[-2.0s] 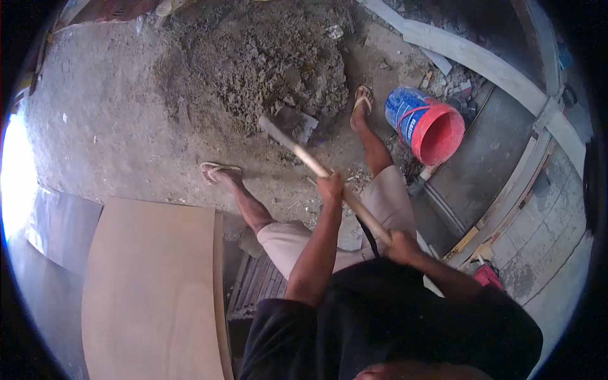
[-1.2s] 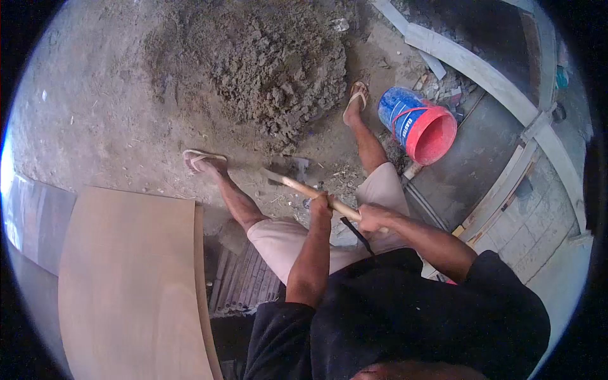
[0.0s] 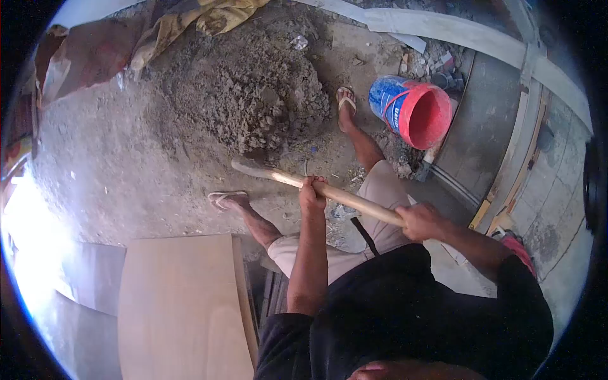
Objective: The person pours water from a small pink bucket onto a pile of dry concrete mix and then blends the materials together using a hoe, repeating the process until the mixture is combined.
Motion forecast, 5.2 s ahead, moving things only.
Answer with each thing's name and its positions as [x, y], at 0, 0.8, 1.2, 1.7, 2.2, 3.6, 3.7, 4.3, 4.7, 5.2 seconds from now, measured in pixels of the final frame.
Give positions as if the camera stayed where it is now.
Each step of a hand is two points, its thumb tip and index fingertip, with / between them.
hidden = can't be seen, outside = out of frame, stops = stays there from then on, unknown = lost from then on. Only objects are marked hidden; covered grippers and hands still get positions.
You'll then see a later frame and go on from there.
wooden-handled hoe: [296, 181] [306, 155] [299, 123] [278, 128] [259, 128] [281, 121] [263, 120] [287, 137] [289, 142] [248, 163]
left hand: [312, 174]/[313, 176] [338, 149]/[336, 149] [305, 121]/[305, 127] [281, 126]/[282, 131] [284, 126]/[274, 127] [301, 125]/[296, 125] [286, 128]/[280, 127] [296, 140]/[295, 143] [308, 145]/[306, 148] [279, 159]/[271, 161]
right hand: [406, 227]/[402, 214] [417, 170]/[414, 163] [401, 186]/[397, 180] [376, 205]/[371, 191] [369, 208]/[366, 196] [379, 206]/[375, 194] [372, 210]/[369, 198] [360, 221]/[360, 211] [391, 212]/[387, 202] [372, 202]/[368, 193]

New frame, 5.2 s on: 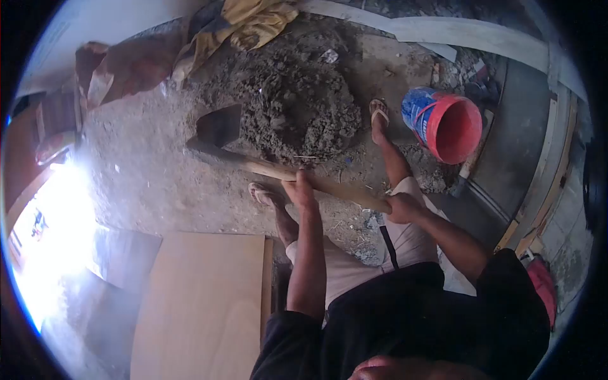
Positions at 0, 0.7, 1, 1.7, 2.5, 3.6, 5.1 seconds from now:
wooden-handled hoe: [273, 171] [289, 178] [313, 177] [302, 182] [292, 161] [282, 169] [249, 222]
small pink water dipper: hidden hidden hidden hidden [439, 125] [446, 119] [348, 155]
left hand: [300, 169]/[294, 170] [312, 176]/[298, 177] [340, 174]/[320, 176] [335, 189]/[332, 189] [283, 193]/[292, 209] [283, 212]/[290, 224] [277, 239]/[267, 233]
right hand: [389, 215]/[386, 206] [343, 218]/[346, 218] [397, 213]/[395, 211] [393, 237]/[393, 234] [436, 135]/[437, 132] [431, 116]/[428, 115] [341, 149]/[342, 143]

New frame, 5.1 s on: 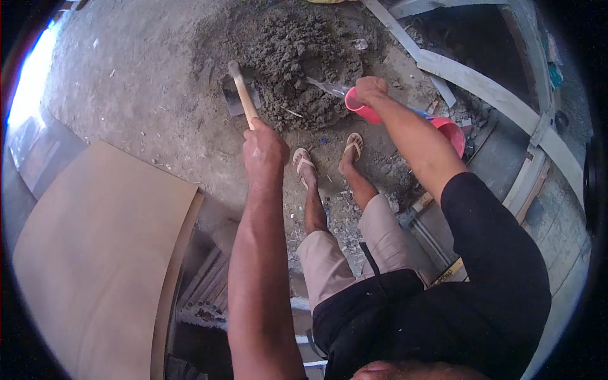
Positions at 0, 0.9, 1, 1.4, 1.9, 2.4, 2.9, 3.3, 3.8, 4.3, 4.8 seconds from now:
wooden-handled hoe: [245, 100] [243, 106] [243, 105] [244, 104] [245, 104] [247, 104] [251, 100] [262, 98] [289, 118] [288, 151] [354, 105]
small pink water dipper: [364, 105] [357, 112] [357, 112] [355, 111] [354, 110] [355, 113] [385, 122] [442, 151] [427, 133] stops
left hand: [267, 138]/[256, 128] [269, 144]/[255, 132] [269, 143]/[256, 131] [272, 145]/[256, 130] [271, 144]/[256, 129] [270, 143]/[256, 130] [269, 142]/[256, 129] [271, 141]/[259, 125] [298, 147]/[292, 151] [309, 168]/[305, 170] [376, 135]/[372, 138]
right hand: [363, 94]/[364, 91] [347, 104]/[353, 95] [348, 102]/[352, 95] [348, 94]/[347, 90] [344, 94]/[343, 89] [345, 91]/[346, 89] [399, 111]/[401, 110] [452, 147]/[452, 147] [316, 197]/[317, 182] [347, 231]/[349, 217] [373, 223]/[377, 208]

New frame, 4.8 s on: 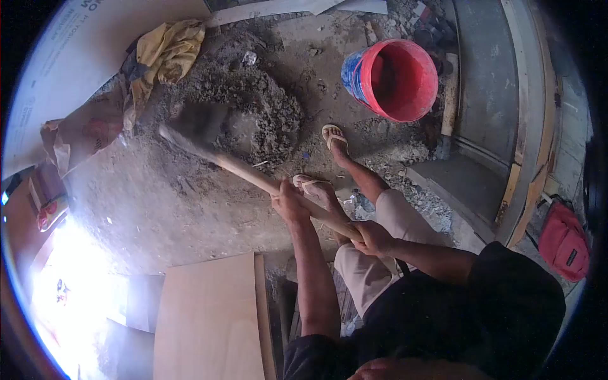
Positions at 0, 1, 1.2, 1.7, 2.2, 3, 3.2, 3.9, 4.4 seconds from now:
wooden-handled hoe: [247, 173] [298, 135] [298, 140] [257, 167] [235, 184] [246, 121] [274, 131] [265, 152] [246, 167]
left hand: [284, 178]/[285, 183] [311, 148]/[298, 147] [311, 148]/[300, 148] [274, 177]/[263, 173] [261, 193]/[250, 192] [272, 133]/[260, 129] [285, 138]/[277, 138] [280, 160]/[274, 162] [267, 179]/[259, 176]
right hand: [353, 243]/[350, 225] [338, 236]/[339, 224] [332, 241]/[332, 231] [282, 277]/[286, 264] [309, 266]/[310, 256] [310, 227]/[314, 219] [307, 232]/[309, 226] [300, 269]/[301, 256] [307, 270]/[307, 257]

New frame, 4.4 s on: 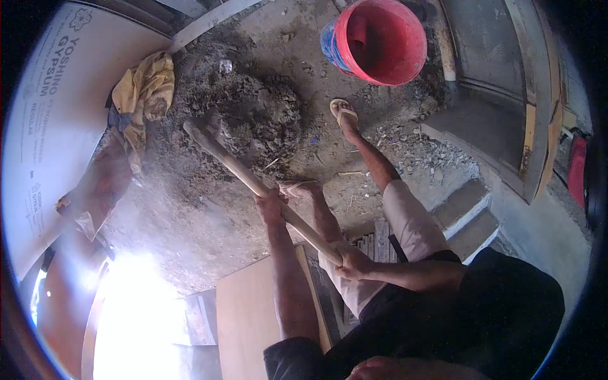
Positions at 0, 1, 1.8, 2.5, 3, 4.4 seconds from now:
wooden-handled hoe: [252, 182] [267, 167] [267, 147] [258, 175] [251, 196] [231, 164]
left hand: [276, 187]/[267, 185] [288, 169]/[280, 169] [279, 149]/[266, 144] [293, 190]/[286, 187] [292, 206]/[281, 199] [261, 168]/[254, 165]
right hand: [335, 265]/[333, 252] [347, 240]/[348, 230] [319, 234]/[318, 228] [350, 255]/[349, 243] [356, 254]/[355, 242] [336, 223]/[334, 210]

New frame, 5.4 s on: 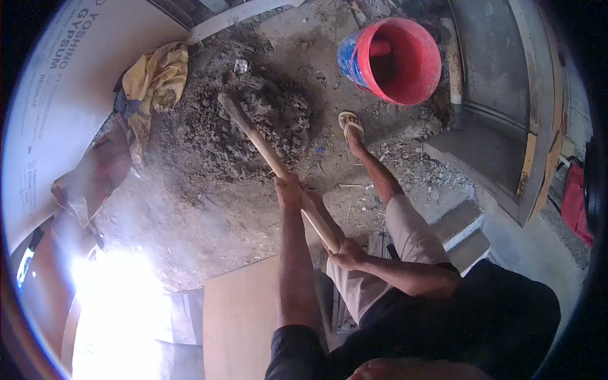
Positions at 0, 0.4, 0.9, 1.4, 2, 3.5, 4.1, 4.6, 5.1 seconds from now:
wooden-handled hoe: [273, 161] [264, 176] [253, 196] [268, 183] [276, 173] [255, 193] [251, 188] [270, 188] [281, 195]
left hand: [296, 175]/[288, 174] [302, 198]/[294, 191] [307, 208]/[299, 203] [307, 195]/[296, 192] [301, 183]/[299, 184] [298, 200]/[290, 196] [263, 181]/[264, 181] [306, 190]/[301, 186] [338, 193]/[329, 190]
right hand: [331, 252]/[332, 235] [351, 259]/[348, 246] [367, 249]/[365, 237] [363, 247]/[362, 237] [352, 241]/[354, 230] [374, 235]/[371, 222] [323, 243]/[325, 228] [387, 225]/[382, 213] [403, 213]/[397, 203]

